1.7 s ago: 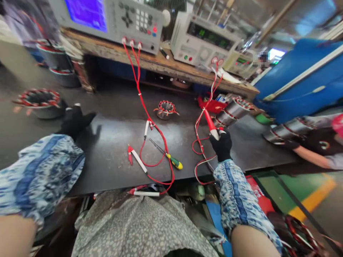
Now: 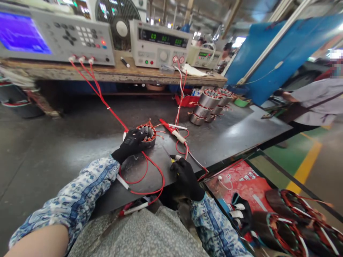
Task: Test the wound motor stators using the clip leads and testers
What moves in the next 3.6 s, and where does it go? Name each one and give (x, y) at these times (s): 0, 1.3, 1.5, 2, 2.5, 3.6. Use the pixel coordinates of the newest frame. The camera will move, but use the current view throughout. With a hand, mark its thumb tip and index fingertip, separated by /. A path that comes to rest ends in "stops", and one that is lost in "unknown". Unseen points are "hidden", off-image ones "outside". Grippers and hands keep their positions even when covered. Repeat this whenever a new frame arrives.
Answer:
green and yellow screwdriver: (173, 160) (147, 145) (155, 171) (165, 140) (166, 160) (146, 175)
right hand: (173, 165)/(168, 159) (147, 131)/(148, 135) (154, 154)/(147, 161) (165, 143)/(166, 146) (164, 162)/(165, 167) (145, 164)/(142, 168)

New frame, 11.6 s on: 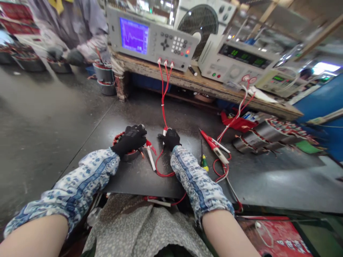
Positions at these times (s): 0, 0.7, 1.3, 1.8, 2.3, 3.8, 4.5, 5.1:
red and white clip lead: (165, 133) (152, 149) (158, 146) stops
red and white clip lead: (158, 201) (158, 201) (150, 197) (154, 211) (154, 163) (152, 149) stops
right hand: (162, 134)/(165, 135) (152, 159)/(153, 156) (152, 194)/(153, 198) (155, 211)/(154, 212) (148, 164)/(143, 157) (149, 156)/(151, 148) (159, 150)/(160, 148) (198, 163)/(199, 160)

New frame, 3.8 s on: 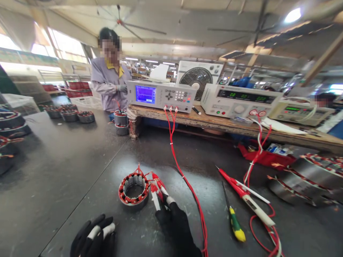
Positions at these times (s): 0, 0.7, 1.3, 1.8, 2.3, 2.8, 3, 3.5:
copper-wound motor stator: (134, 191) (134, 191) (134, 191) (136, 187) (134, 183) (137, 181) stops
green and yellow screwdriver: (232, 211) (232, 211) (230, 211) (225, 209) (225, 209) (197, 216) (182, 220) (173, 221)
right hand: (157, 208)/(160, 195) (169, 200)/(170, 196) (224, 223)/(225, 216) stops

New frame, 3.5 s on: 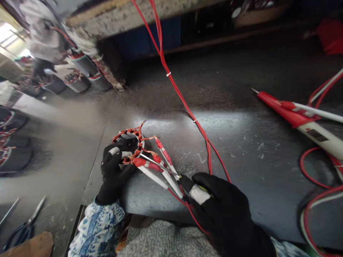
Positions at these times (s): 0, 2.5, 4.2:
copper-wound motor stator: (128, 146) (137, 150) (136, 153)
green and yellow screwdriver: (180, 179) (197, 190) (205, 188)
left hand: (135, 158)/(133, 155) (144, 168)/(143, 159) (144, 171)/(148, 160)
right hand: (197, 192)/(187, 184) (212, 208)/(201, 200) (215, 194)/(216, 206)

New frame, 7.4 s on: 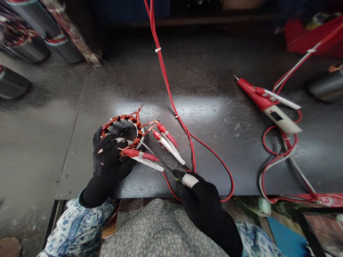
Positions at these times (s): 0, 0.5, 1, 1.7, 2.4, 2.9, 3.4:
green and yellow screwdriver: (177, 178) (189, 163) (219, 117) (214, 116) (217, 110) (216, 111) (206, 112)
left hand: (134, 151)/(131, 147) (136, 150)/(131, 147) (113, 149)/(101, 132) (95, 178)/(88, 172) (94, 177)/(87, 173) (96, 177)/(90, 171) (98, 176)/(91, 169)
right hand: (184, 184)/(177, 174) (195, 169)/(183, 163) (221, 121)/(215, 114) (214, 120)/(214, 112) (216, 123)/(225, 108) (215, 121)/(222, 109) (166, 136)/(154, 129)

